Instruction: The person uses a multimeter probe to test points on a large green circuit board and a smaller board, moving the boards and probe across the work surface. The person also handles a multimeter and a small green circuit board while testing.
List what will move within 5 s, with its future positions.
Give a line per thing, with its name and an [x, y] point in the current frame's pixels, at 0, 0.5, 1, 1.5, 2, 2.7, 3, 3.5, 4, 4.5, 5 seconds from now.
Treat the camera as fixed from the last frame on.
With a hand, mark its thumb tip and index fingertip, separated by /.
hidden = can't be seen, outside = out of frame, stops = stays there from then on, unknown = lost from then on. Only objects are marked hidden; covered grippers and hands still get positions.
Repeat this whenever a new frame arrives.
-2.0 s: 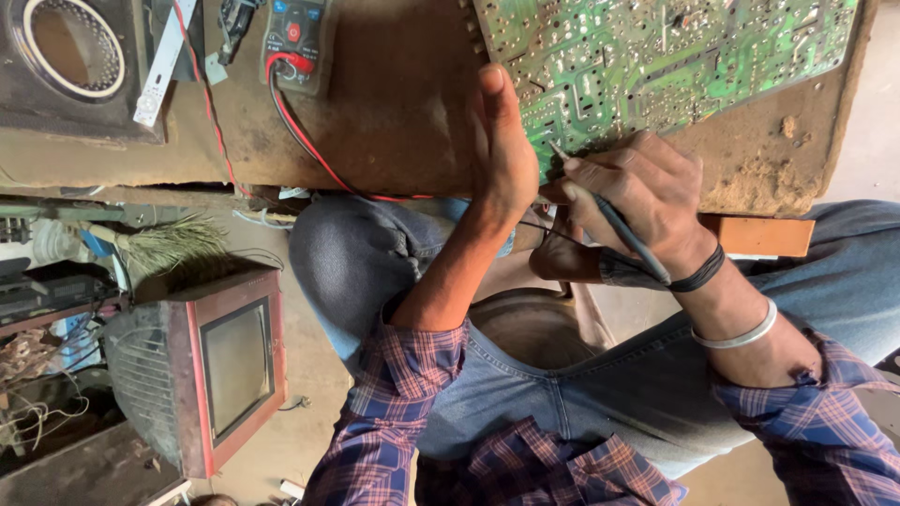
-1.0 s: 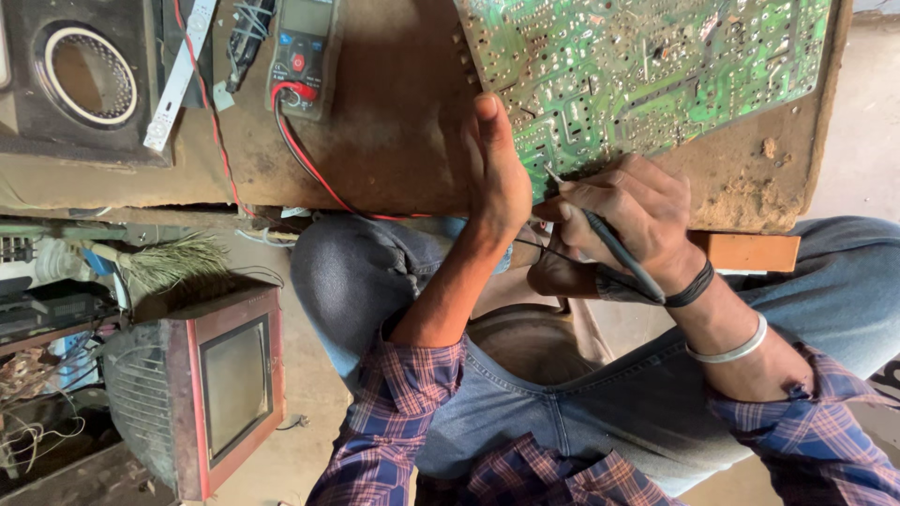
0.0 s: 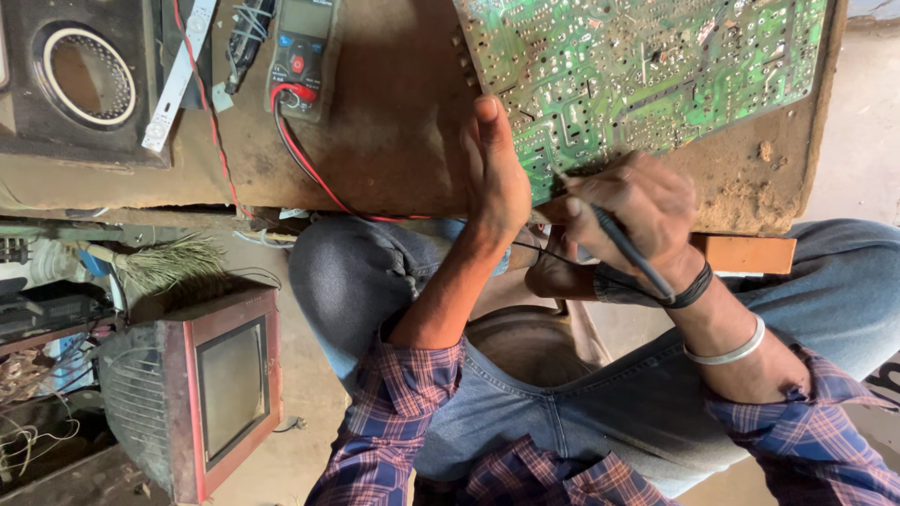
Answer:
large green circuit board: [640, 62] [644, 29] [639, 36] [641, 46] [642, 52] [642, 56] [644, 60] [647, 63] [642, 66] stops
black multimeter probe: [617, 236] [616, 239] [624, 226] [624, 228] [626, 226] [621, 228] [623, 233] [640, 224] [629, 239] [636, 240] [651, 231]
left hand: [484, 118]/[521, 118] [485, 106]/[515, 126] [485, 103]/[501, 137] [486, 103]/[523, 112] [486, 97]/[513, 132] [487, 98]/[511, 131] [490, 95]/[502, 133] [492, 95]/[499, 136] [484, 95]/[503, 129] stops
right hand: [566, 196]/[587, 195] [570, 199]/[577, 185] [564, 196]/[579, 185] [575, 189]/[586, 185] [575, 188]/[589, 177] [572, 192]/[585, 190] [574, 195]/[590, 196] [593, 181]/[611, 179] [587, 194]/[602, 198] [592, 197]/[607, 204] [600, 173]/[616, 180]

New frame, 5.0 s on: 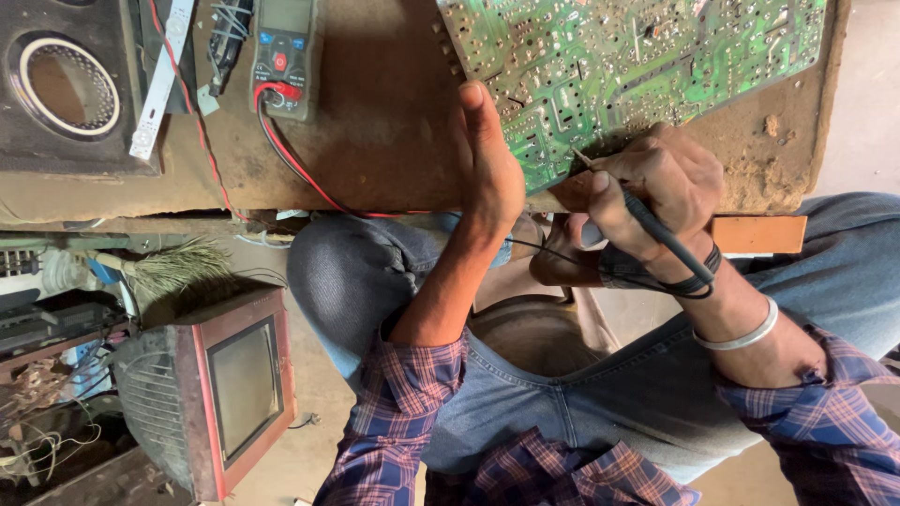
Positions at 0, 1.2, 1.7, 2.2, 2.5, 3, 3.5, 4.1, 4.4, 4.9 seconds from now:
large green circuit board: [633, 52] [634, 51] [634, 51] [633, 52] [633, 52] [634, 53] [612, 35] [623, 21] [623, 21] [606, 32]
black multimeter probe: [648, 221] [648, 223] [646, 224] [647, 224] [647, 224] [643, 218] [645, 195] [641, 203] [656, 193] [594, 218]
left hand: [468, 91]/[488, 124] [469, 90]/[487, 126] [470, 94]/[504, 116] [469, 90]/[487, 126] [471, 91]/[491, 122] [470, 84]/[497, 110] [503, 70]/[484, 129] [572, 138]/[578, 124] [503, 95]/[506, 100] [448, 50]/[403, 11]
right hand: [593, 163]/[610, 169] [598, 168]/[619, 181] [597, 173]/[619, 184] [596, 172]/[616, 179] [595, 173]/[619, 180] [595, 165]/[616, 166] [597, 164]/[637, 145] [594, 195]/[622, 156] [614, 183]/[632, 140] [548, 214]/[557, 172]

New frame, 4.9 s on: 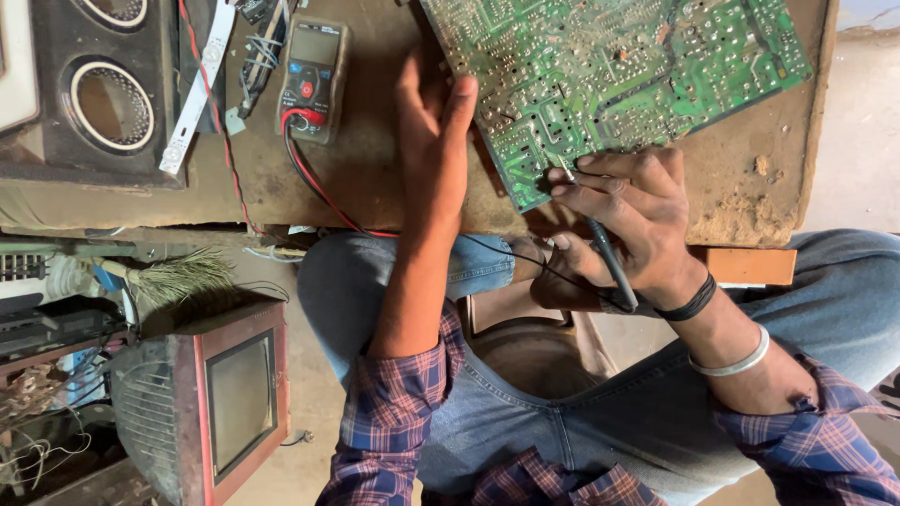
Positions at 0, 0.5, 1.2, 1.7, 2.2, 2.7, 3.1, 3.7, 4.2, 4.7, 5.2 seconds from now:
large green circuit board: [612, 67] [628, 70] [623, 78] [592, 75] [586, 72] [588, 74] [583, 82] [626, 82] stops
black multimeter probe: [598, 236] [610, 244] [633, 234] [622, 218] [618, 251] [643, 214] [647, 204] [639, 241] [734, 198] [711, 200] [705, 198]
left hand: [466, 78]/[425, 42] [505, 124]/[486, 63] [524, 128]/[492, 72] [428, 74]/[432, 132] [406, 77]/[399, 89] [483, 113]/[459, 86] [480, 93]/[468, 85] [526, 120]/[500, 80] [542, 117]/[498, 78] [544, 118]/[493, 67] [544, 119]/[492, 65]
right hand: [555, 232]/[564, 193] [563, 232]/[574, 208] [626, 259]/[582, 180] [562, 214]/[594, 158] [575, 229]/[592, 203] [629, 187]/[629, 166] [624, 171]/[637, 148] [641, 257]/[599, 190] [690, 141]/[705, 140] [662, 150]/[677, 147] [648, 156]/[664, 152]

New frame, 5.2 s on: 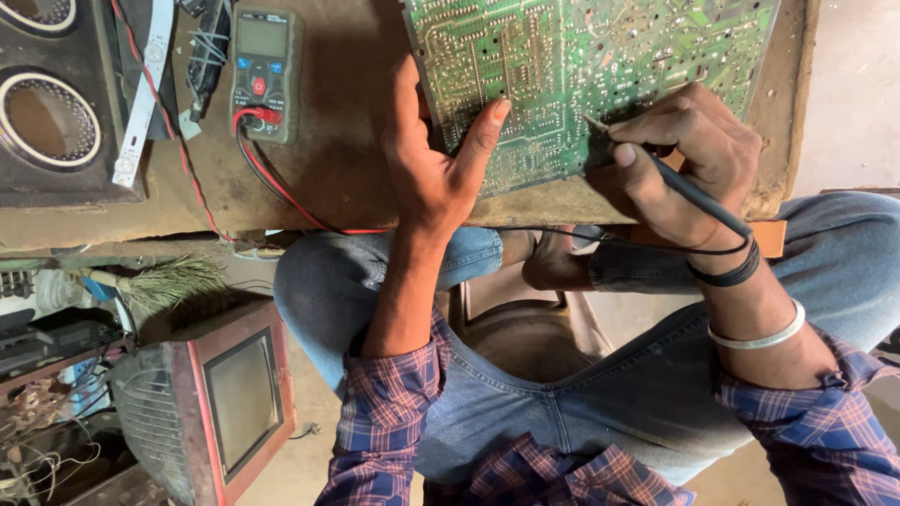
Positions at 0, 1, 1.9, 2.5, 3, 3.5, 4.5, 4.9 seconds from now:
large green circuit board: [588, 65] [587, 56] [589, 51] [588, 52] [591, 48] [589, 46] stops
black multimeter probe: [675, 180] [664, 177] [663, 165] [678, 163] [679, 164] [676, 160] [658, 155] [661, 169]
right hand: [614, 140]/[631, 133] [620, 140]/[631, 136] [621, 134]/[635, 127] [618, 125]/[634, 114] [618, 120]/[632, 113] [622, 124]/[632, 109] [618, 119]/[626, 104] [609, 119]/[617, 104]

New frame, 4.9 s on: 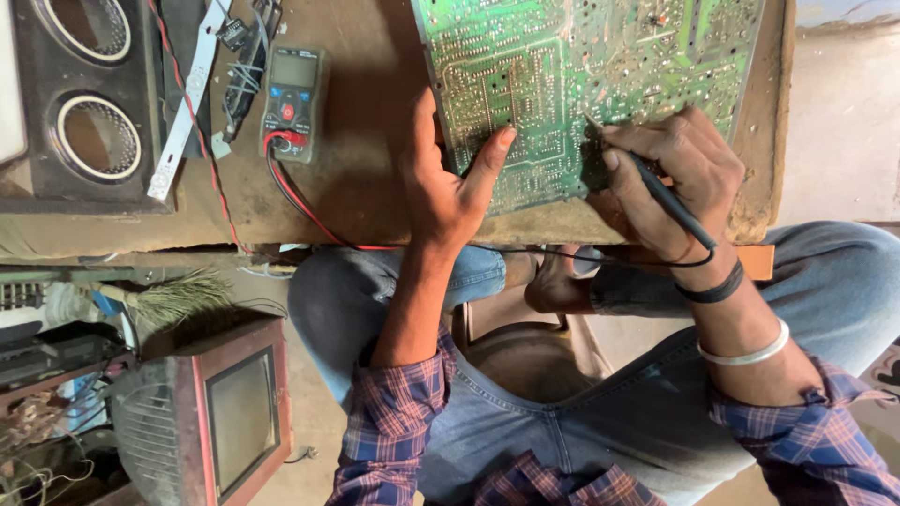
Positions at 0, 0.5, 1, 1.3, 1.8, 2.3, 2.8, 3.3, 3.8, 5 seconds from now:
large green circuit board: [586, 73] [586, 68] [583, 69] [580, 68] [583, 68] [582, 68] [581, 69] [583, 67] [576, 60] [556, 3]
black multimeter probe: [655, 187] [655, 186] [651, 191] [645, 192] [634, 196] [634, 194] [630, 194] [635, 192] [663, 188] [669, 198]
right hand: [608, 141]/[615, 128] [608, 142]/[616, 128] [605, 150]/[613, 133] [606, 147]/[613, 137] [604, 156]/[611, 137] [604, 154]/[611, 144] [598, 158]/[602, 138] [600, 153]/[605, 138] [633, 142]/[639, 129] [641, 145]/[652, 129]

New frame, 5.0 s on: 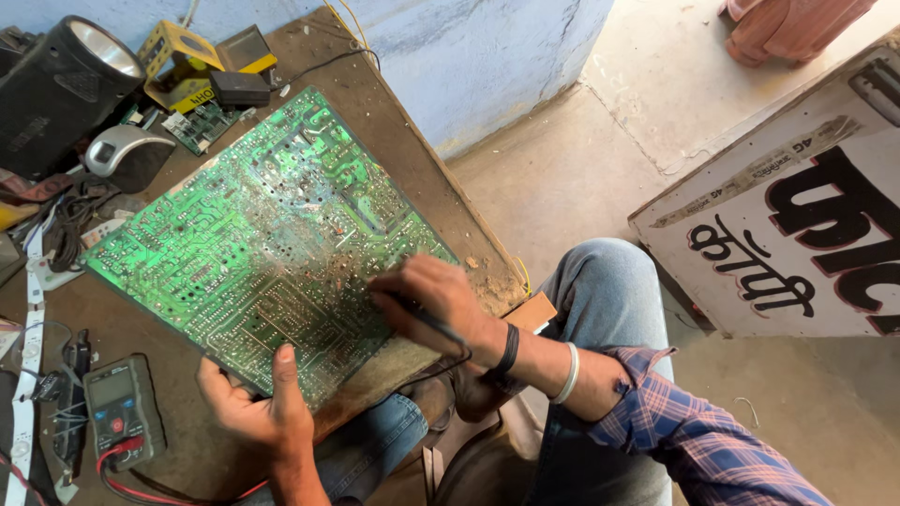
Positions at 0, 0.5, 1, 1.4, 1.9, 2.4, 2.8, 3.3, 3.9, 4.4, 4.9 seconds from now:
large green circuit board: [278, 246] [283, 247] [281, 242] [280, 245] [294, 253] [289, 260] [287, 262] [287, 262] [295, 279] [317, 289] [342, 354]
black multimeter probe: [422, 315] [421, 320] [421, 320] [427, 309] [418, 306] [421, 295] [424, 295] [428, 298] [420, 312] [417, 309] [440, 356]
left hand: [285, 349]/[230, 336] [286, 350]/[228, 336] [284, 346]/[229, 331] [293, 349]/[224, 341] [294, 346]/[247, 334] [293, 347]/[248, 334] [293, 346]/[248, 334] [293, 347]/[244, 335] [284, 339]/[254, 331] [359, 344]/[307, 342] [413, 404]/[382, 374]
right hand: [379, 297]/[376, 286] [378, 306]/[375, 293] [381, 300]/[378, 289] [375, 302]/[370, 290] [374, 293]/[369, 283] [383, 279]/[378, 269] [387, 275]/[384, 269] [390, 279]/[386, 272] [379, 301]/[368, 270] [385, 311]/[377, 283] [405, 370]/[380, 344]

